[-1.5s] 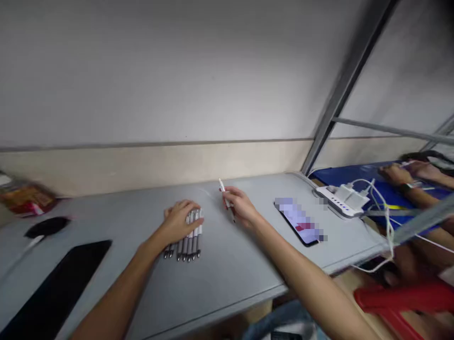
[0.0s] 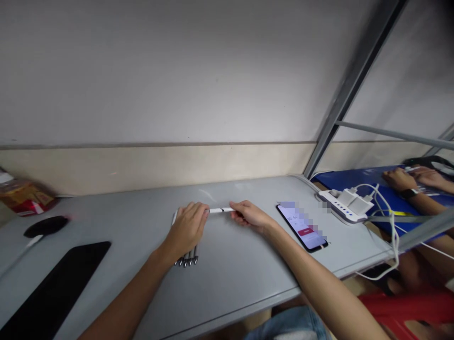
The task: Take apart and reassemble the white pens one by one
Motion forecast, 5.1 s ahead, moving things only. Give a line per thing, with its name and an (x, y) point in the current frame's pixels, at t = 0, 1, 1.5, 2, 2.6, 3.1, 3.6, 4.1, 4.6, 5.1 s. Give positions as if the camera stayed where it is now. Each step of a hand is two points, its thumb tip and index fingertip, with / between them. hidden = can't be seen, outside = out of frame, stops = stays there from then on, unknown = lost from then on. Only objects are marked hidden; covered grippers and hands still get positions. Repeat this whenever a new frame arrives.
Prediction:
white pen with grey grip: (217, 211) (218, 216) (221, 217) (237, 195) (222, 210) (217, 216) (218, 213) (219, 211) (218, 215) (217, 220)
left hand: (208, 215)/(210, 217) (212, 218)/(213, 218) (212, 218)/(214, 223) (206, 212)/(212, 209) (209, 216)/(216, 214) (213, 218)/(213, 224) (210, 213)/(210, 215) (207, 211)/(209, 219) (212, 217)/(212, 217) (208, 224)/(213, 231)
right hand: (229, 203)/(234, 219) (229, 216)/(226, 214) (233, 216)/(225, 216) (239, 199)/(234, 194) (227, 214)/(222, 212) (221, 218)/(218, 215) (222, 215)/(220, 214) (224, 212)/(221, 212) (222, 216)/(219, 216) (219, 223)/(219, 229)

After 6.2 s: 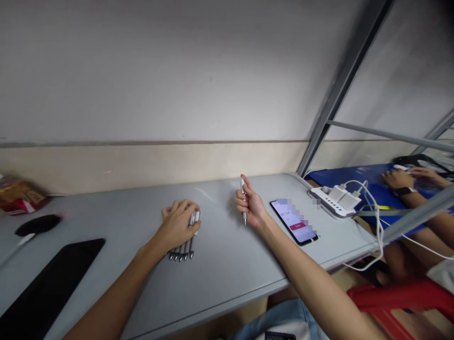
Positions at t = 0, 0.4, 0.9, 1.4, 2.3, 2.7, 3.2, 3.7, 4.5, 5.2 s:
white pen with grey grip: (243, 200) (241, 201) (241, 201) (241, 203) (248, 218) (250, 220) (255, 231) stops
white pen with grey grip: (194, 232) (194, 232) (194, 232) (194, 232) (200, 233) (200, 233) (202, 225) (206, 213) (210, 210) (206, 209)
left hand: (197, 220)/(199, 214) (202, 223)/(202, 216) (203, 221)/(203, 216) (204, 222)/(202, 215) (206, 226)/(208, 217) (207, 228)/(207, 224) (203, 224)/(205, 221) (206, 214)/(209, 212) (201, 213)/(202, 219) (200, 211)/(199, 220)
right hand: (243, 185)/(242, 178) (241, 185)/(240, 178) (241, 186)/(240, 180) (241, 186)/(240, 181) (242, 207)/(242, 203) (245, 210)/(242, 207) (241, 204)/(241, 196) (232, 204)/(229, 193) (223, 202)/(227, 217) (220, 209)/(219, 203)

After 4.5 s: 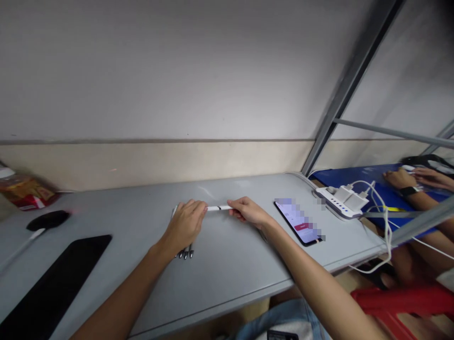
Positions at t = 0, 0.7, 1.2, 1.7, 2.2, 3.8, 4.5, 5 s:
white pen with grey grip: (214, 209) (209, 207) (212, 209) (214, 209) (220, 201) (223, 196) (227, 185) (219, 194)
left hand: (205, 212)/(206, 217) (204, 209)/(202, 218) (206, 211)/(208, 212) (206, 212)/(204, 220) (202, 209)/(208, 206) (227, 223)/(233, 206) unknown
right hand: (227, 201)/(231, 216) (224, 208)/(222, 202) (227, 208)/(224, 209) (229, 211)/(223, 210) (238, 200)/(231, 198) (231, 194)/(232, 206) (238, 189)/(231, 195) (231, 194)/(231, 204)

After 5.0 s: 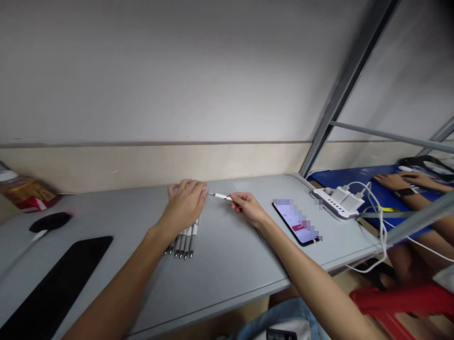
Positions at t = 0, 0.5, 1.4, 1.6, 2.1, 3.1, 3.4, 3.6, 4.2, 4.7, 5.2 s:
white pen with grey grip: (219, 195) (215, 203) (211, 209) (212, 210) (212, 214) (249, 203) (249, 204) (249, 203) (258, 218) (259, 222) (262, 232)
white pen with grey grip: (194, 233) (194, 233) (194, 233) (194, 233) (194, 233) (197, 232) (197, 232) (198, 232) (196, 235) (197, 234) (202, 226)
left hand: (209, 194)/(210, 192) (210, 205)/(211, 208) (207, 210)/(207, 216) (207, 210)/(206, 217) (203, 211)/(206, 220) (199, 221)/(198, 215) (200, 220)/(200, 216) (201, 221)/(200, 216) (204, 222)/(202, 219) (204, 223)/(205, 219) (208, 220)/(211, 215)
right hand: (230, 196)/(231, 206) (226, 201)/(231, 214) (226, 207)/(227, 219) (225, 207)/(224, 214) (226, 210)/(228, 221) (247, 184)/(246, 179) (247, 184)/(247, 181) (247, 183)/(245, 182) (255, 203)/(255, 202) (253, 207)/(253, 208) (241, 200)/(240, 197)

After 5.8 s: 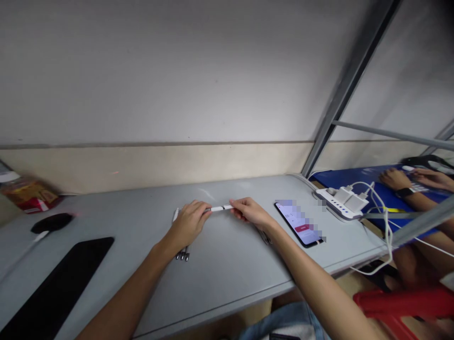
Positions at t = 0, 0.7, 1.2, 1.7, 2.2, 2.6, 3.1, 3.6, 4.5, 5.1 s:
right hand: (230, 200)/(232, 215) (225, 209)/(224, 202) (227, 210)/(227, 208) (227, 211)/(224, 211) (239, 205)/(233, 202) (239, 204)/(232, 202) (226, 210)/(223, 212) (228, 205)/(226, 209) stops

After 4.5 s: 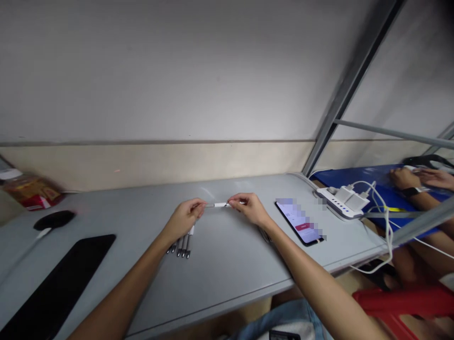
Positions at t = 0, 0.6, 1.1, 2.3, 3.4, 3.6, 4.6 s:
white pen with grey grip: (219, 205) (219, 205) (216, 209) (251, 202) (245, 211) (244, 219) (251, 221)
white pen with grey grip: (191, 234) (191, 234) (191, 234) (191, 234) (199, 231) stops
left hand: (205, 205)/(205, 214) (209, 209)/(210, 211) (203, 210)/(208, 217) (194, 216)/(193, 213) (206, 218)/(206, 216) stops
right hand: (229, 203)/(227, 205) (230, 202)/(228, 205) (227, 205)/(223, 215) (250, 182)/(248, 179) (239, 197)/(236, 196) (240, 202)/(241, 201) (242, 208)/(242, 204)

